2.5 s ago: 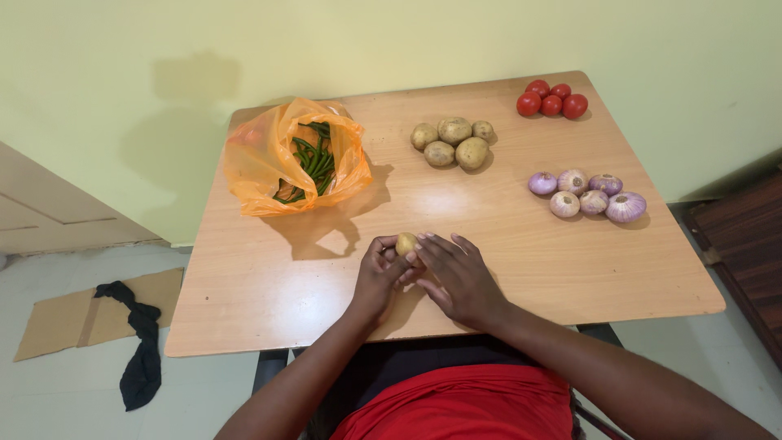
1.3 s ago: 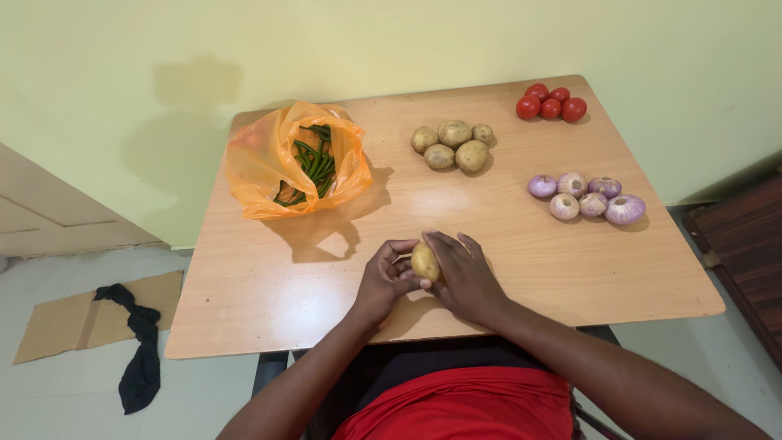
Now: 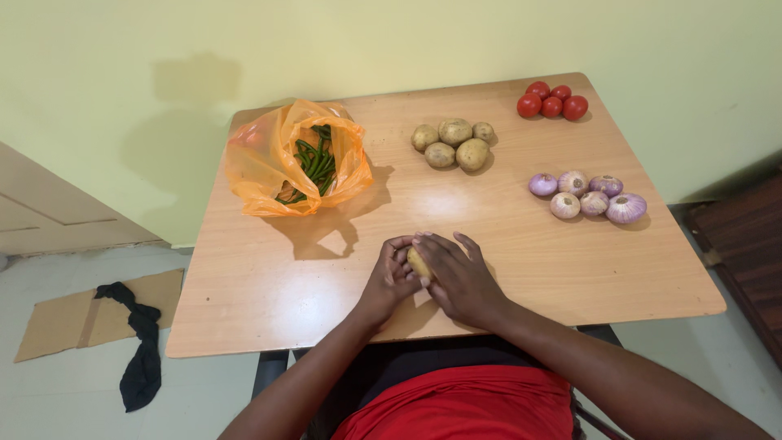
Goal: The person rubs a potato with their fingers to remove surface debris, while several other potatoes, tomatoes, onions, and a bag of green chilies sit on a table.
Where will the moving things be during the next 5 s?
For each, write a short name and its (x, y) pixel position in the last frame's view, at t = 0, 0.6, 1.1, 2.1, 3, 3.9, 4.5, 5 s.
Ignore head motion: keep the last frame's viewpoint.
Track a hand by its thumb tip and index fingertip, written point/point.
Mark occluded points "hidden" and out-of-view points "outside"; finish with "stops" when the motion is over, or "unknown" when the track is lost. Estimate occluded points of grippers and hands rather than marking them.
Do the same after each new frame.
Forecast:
left hand: (425, 279)/(416, 242) (424, 273)/(421, 245) (416, 261)/(422, 244) (426, 276)/(420, 240) (412, 259)/(417, 247) (424, 274)/(409, 241) (416, 264)/(411, 235) (421, 266)/(425, 244)

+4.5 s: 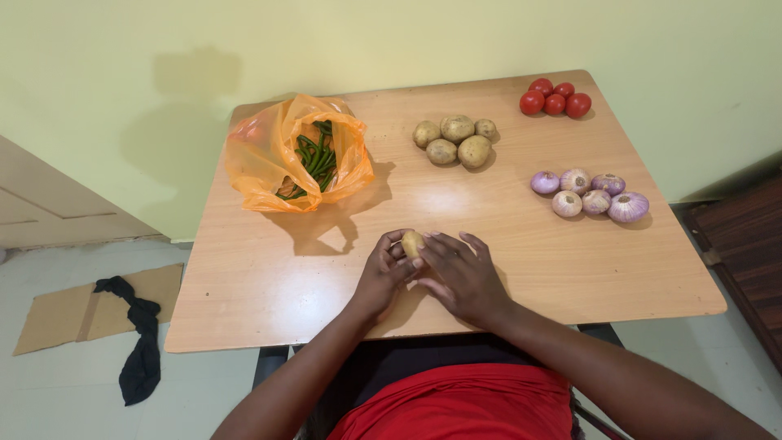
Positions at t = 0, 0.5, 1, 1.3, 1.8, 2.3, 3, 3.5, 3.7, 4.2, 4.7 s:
small yellow-brown potato: (413, 246) (423, 254) (427, 260) (421, 256) (420, 260) (418, 258) (421, 254) (430, 266) (409, 244) (423, 258) (428, 267)
left hand: (418, 262)/(413, 233) (423, 263)/(427, 241) (412, 253)/(422, 243) (420, 263)/(422, 240) (419, 261)/(417, 236) (421, 269)/(420, 244) (416, 260)/(418, 235) (427, 272)/(435, 252) (411, 253)/(416, 234) (423, 263)/(423, 244) (429, 275)/(428, 252)
right hand: (423, 285)/(422, 248) (429, 278)/(426, 241) (430, 279)/(423, 244) (429, 280)/(421, 246) (429, 279)/(420, 242) (423, 286)/(421, 240) (427, 279)/(429, 238) (423, 281)/(427, 236) (422, 281)/(418, 249) (427, 282)/(429, 233) (421, 292)/(427, 234)

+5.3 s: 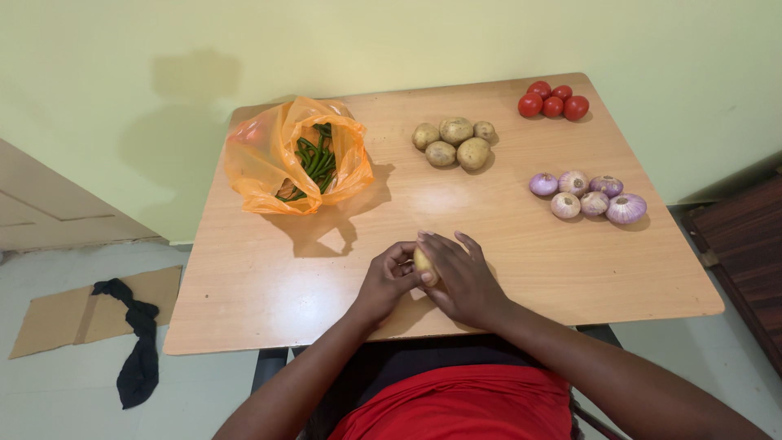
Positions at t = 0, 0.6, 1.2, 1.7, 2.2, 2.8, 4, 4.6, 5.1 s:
small yellow-brown potato: (424, 264) (412, 251) (416, 255) (425, 263) (421, 257) (413, 250) (424, 263) (425, 259) (414, 249)
left hand: (428, 276)/(429, 249) (418, 261)/(415, 245) (421, 264)/(411, 242) (429, 279)/(425, 250) (415, 262)/(418, 238) (416, 258)/(418, 245) (428, 277)/(423, 245) (427, 274)/(426, 242) (419, 268)/(419, 231)

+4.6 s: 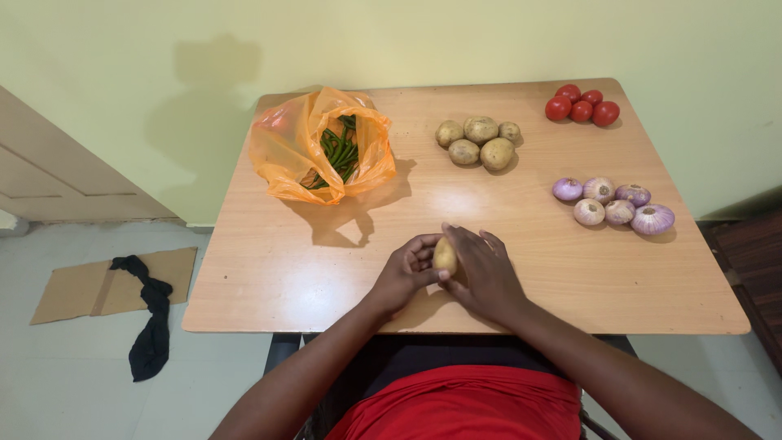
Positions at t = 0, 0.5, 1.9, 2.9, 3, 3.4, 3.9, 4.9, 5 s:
left hand: (446, 272)/(446, 239) (439, 265)/(440, 228) (432, 257)/(433, 234) (440, 270)/(445, 236) (442, 275)/(447, 237) (442, 268)/(443, 241) (346, 203)/(334, 194) (441, 257)/(440, 232) (441, 263)/(435, 230)
right hand: (442, 280)/(448, 228) (442, 282)/(437, 241) (441, 282)/(440, 240) (461, 266)/(459, 242) (461, 262)/(460, 240) (439, 281)/(445, 230) (444, 275)/(454, 223) (447, 273)/(447, 234) (444, 274)/(438, 241)

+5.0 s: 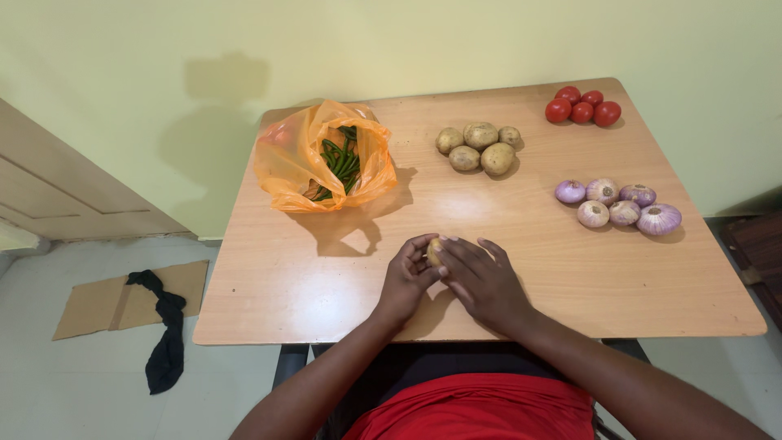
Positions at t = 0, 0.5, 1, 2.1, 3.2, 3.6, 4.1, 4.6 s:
small yellow-brown potato: (436, 254) (444, 261) (449, 272) (431, 246) (445, 263) stops
left hand: (443, 270)/(437, 237) (456, 278)/(442, 248) (464, 284)/(454, 253) (432, 256)/(436, 237) (452, 286)/(438, 244) (445, 267)/(445, 243) (449, 275)/(439, 242) (448, 276)/(441, 241)
right hand: (446, 281)/(438, 249) (455, 283)/(449, 246) (458, 286)/(445, 245) (449, 286)/(445, 255) (447, 285)/(448, 237) (458, 281)/(448, 242) (448, 277)/(455, 232) (450, 285)/(454, 231)

